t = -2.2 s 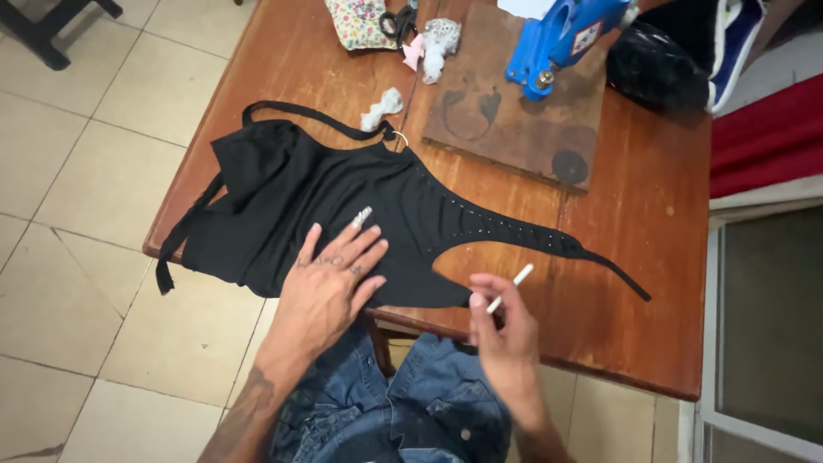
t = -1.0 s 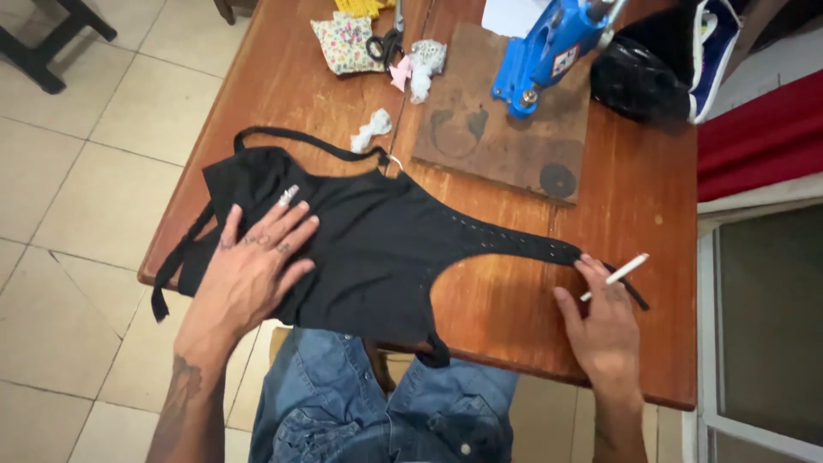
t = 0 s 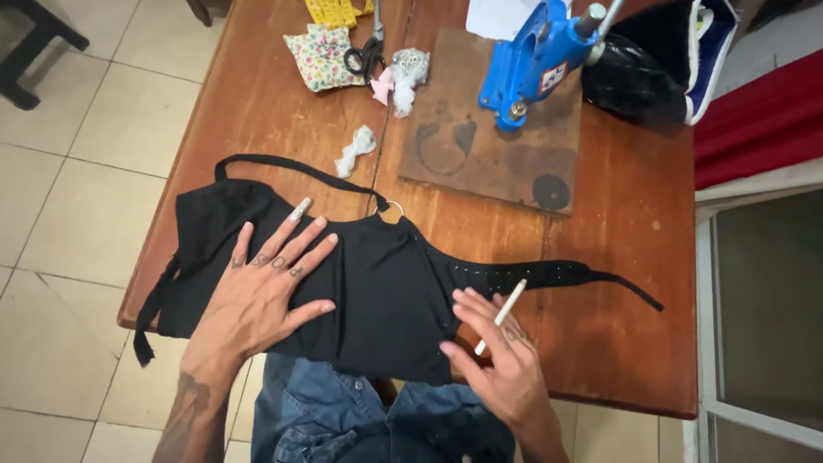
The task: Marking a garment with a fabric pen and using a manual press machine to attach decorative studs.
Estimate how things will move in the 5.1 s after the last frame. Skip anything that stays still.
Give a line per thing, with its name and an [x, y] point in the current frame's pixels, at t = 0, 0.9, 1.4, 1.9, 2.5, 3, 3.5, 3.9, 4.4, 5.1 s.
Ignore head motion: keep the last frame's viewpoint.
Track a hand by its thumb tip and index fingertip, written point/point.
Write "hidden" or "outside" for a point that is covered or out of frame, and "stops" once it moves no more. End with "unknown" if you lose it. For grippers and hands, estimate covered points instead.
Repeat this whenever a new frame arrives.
black halter garment: [341, 286] [310, 266] [303, 269] [307, 272] [320, 279] [333, 268] [346, 236] stops
white fabric pen: [502, 315] [566, 283] [627, 275] [568, 218] stops
blue hand press on wooden base: [521, 84] [521, 84] [521, 84] [521, 84] [521, 84] [521, 84] [521, 84] [517, 80] [517, 104] [528, 96]
black zippered pouch: [656, 67] [656, 67] [656, 67] [656, 67] [656, 67] [656, 67] [656, 67] [656, 67] [656, 67] [632, 96]
left hand: [332, 305]/[335, 237] [331, 228]/[344, 175] [307, 270]/[315, 213] [319, 238]/[325, 200] [332, 220]/[336, 181] [328, 238]/[329, 190] [418, 163]/[410, 103] [442, 186]/[434, 128] [446, 208]/[435, 157] [624, 122]/[668, 96]
right hand: [442, 344]/[453, 309] [522, 296]/[529, 266] [599, 288]/[600, 262] [465, 425]/[458, 418] [453, 430]/[438, 380] [610, 340]/[613, 336] [604, 183]/[616, 146] [538, 184]/[544, 143] [556, 205]/[561, 166] [658, 139]/[645, 123]

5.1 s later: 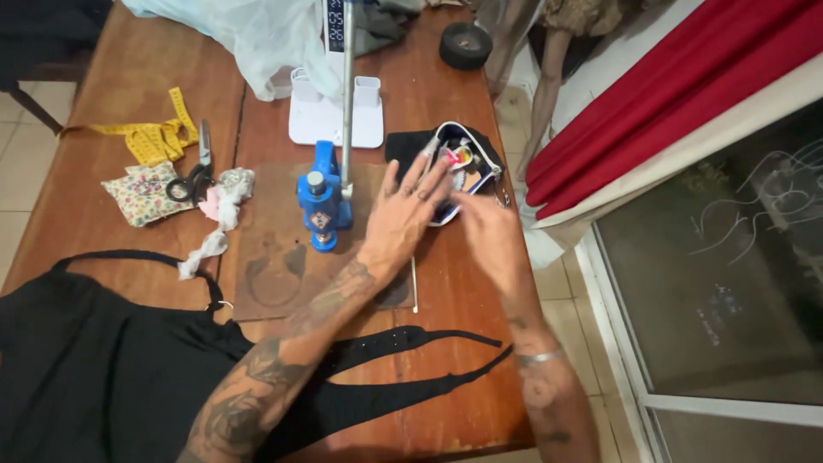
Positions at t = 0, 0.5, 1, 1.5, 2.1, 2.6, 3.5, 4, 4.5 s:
small clear plastic box: hidden hidden hidden [459, 151] [460, 290] stops
left hand: [429, 202]/[452, 177] [418, 172]/[423, 151] [421, 174]/[420, 163] [426, 181]/[422, 171] [422, 190]/[422, 183] [429, 185]/[429, 181] [454, 185]/[442, 168] [439, 179]/[428, 153] [444, 175]/[450, 160]
right hand: [464, 208]/[450, 197] [498, 180]/[480, 156] [453, 147]/[468, 142] [473, 173]/[472, 139] [484, 247]/[483, 225] [470, 161]/[440, 143] [490, 171]/[473, 169] [471, 173]/[468, 171] [484, 178]/[459, 176]

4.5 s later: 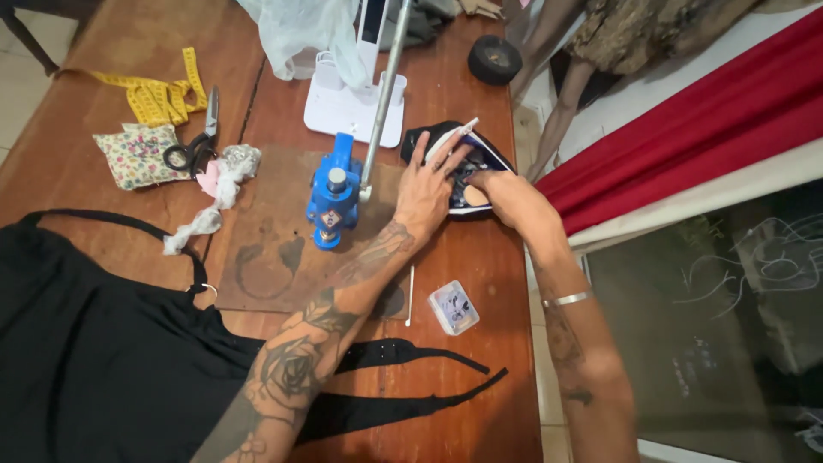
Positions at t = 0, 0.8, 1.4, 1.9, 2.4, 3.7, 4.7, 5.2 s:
black zippered pouch: [460, 168] [470, 172] [467, 175] [467, 180] [472, 175] [461, 173] [467, 185] [471, 184]
purple thread snips: hidden hidden hidden hidden hidden hidden [495, 182] [505, 256]
left hand: [452, 184]/[459, 170] [464, 187]/[468, 167] [462, 183]/[461, 163] [462, 186]/[466, 162] [478, 179]/[474, 174] [444, 180]/[449, 159] [464, 201]/[459, 191] [225, 378]/[225, 367]
right hand: [491, 194]/[466, 187] [495, 187]/[488, 180] [503, 214]/[482, 212] [495, 216]/[490, 214] [490, 195]/[478, 191] [464, 181]/[461, 183] [496, 180]/[503, 173] [505, 263]/[501, 271]

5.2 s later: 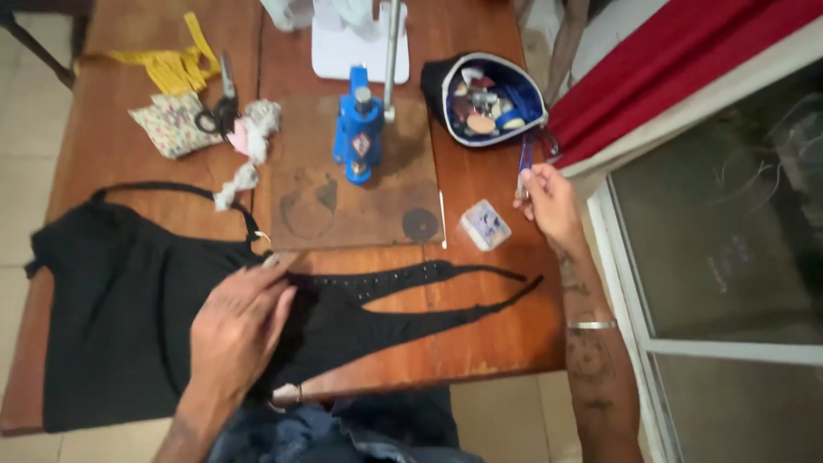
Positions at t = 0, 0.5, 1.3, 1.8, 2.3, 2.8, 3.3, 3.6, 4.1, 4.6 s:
purple thread snips: [525, 165] [527, 69] [550, 103] [546, 127] [562, 157] [554, 161] [555, 163] [557, 161] [541, 168] [546, 168]
left hand: [290, 292]/[288, 283] [209, 328]/[210, 324] [476, 180]/[464, 137] [516, 146]/[521, 142] [498, 73]/[496, 73] [529, 161]/[526, 154] [527, 167]/[529, 160] [521, 157]/[523, 156] [534, 169]/[536, 165] [525, 179]/[530, 177]
right hand: [526, 171]/[522, 181] [523, 86]/[527, 74] [537, 107]/[548, 101] [532, 131]/[542, 126] [545, 164]/[554, 160] [543, 159]/[541, 155] [541, 160]/[533, 151] [569, 162]/[550, 153] [555, 164]/[530, 152] [552, 164]/[529, 156]

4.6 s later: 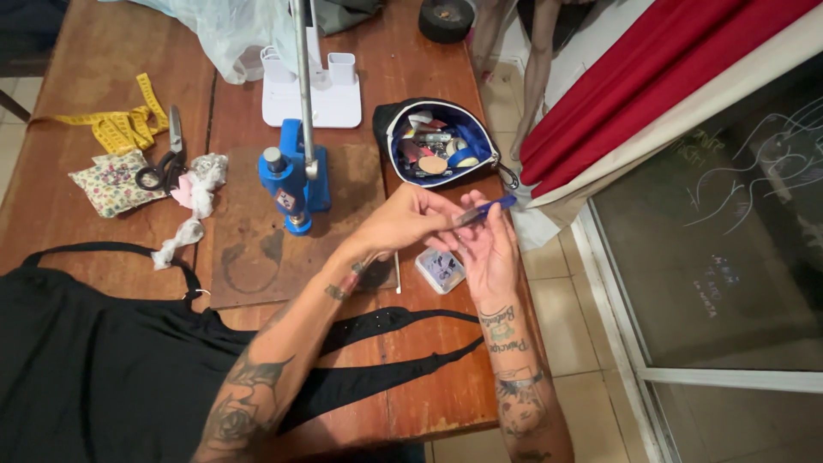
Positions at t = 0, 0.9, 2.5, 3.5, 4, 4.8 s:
purple thread snips: [484, 211] [542, 211] [456, 237] stops
small plastic bag of metal studs: [206, 179] [206, 179] [204, 160] [249, 371] [226, 407] [236, 377]
left hand: [465, 222]/[473, 219] [415, 207]/[411, 212] [200, 151]/[198, 157] [232, 383]/[237, 377] [210, 403]/[211, 406] [191, 372]/[201, 378]
right hand: [495, 204]/[474, 196] [567, 209]/[547, 192] [265, 354]/[260, 337] [255, 384]/[245, 377] [218, 410]/[218, 399] [254, 367]/[258, 352]

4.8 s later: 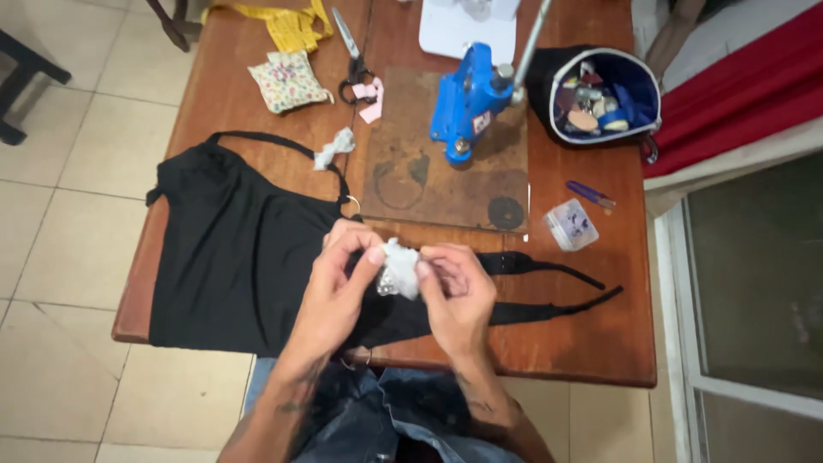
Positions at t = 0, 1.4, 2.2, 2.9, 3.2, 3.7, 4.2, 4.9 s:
small plastic bag of metal studs: [399, 270] [392, 254] [409, 261] [380, 152] [415, 216] [421, 263] [344, 128] [302, 118]
small knotted plastic bag: [334, 148] [334, 148] [334, 148] [337, 143] [338, 141] [359, 66] [336, 36] [336, 36]
floral pincushion: [288, 81] [288, 81] [288, 81] [288, 81] [284, 77] outside outside outside
black-handled scissors: [355, 68] [355, 68] [355, 68] [355, 68] [355, 68] [349, 6] outside outside
yellow measuring tape: [294, 30] [294, 30] [294, 30] [294, 30] [294, 30] outside outside outside
pink ribbon scrap: [370, 99] [370, 99] [370, 99] [370, 99] [370, 99] [374, 34] [362, 5] [362, 5]
left hand: [385, 252]/[387, 260] [378, 274]/[382, 238] [362, 250]/[365, 248] [334, 151]/[321, 110] [340, 146]/[353, 110] [359, 71]/[375, 54] outside [286, 131]/[285, 134]
right hand: [417, 265]/[423, 252] [403, 262]/[423, 241] [454, 251]/[453, 229] [410, 131]/[412, 114] [448, 174]/[441, 155] [447, 234]/[446, 227] [373, 77]/[364, 60] [312, 105]/[302, 113]

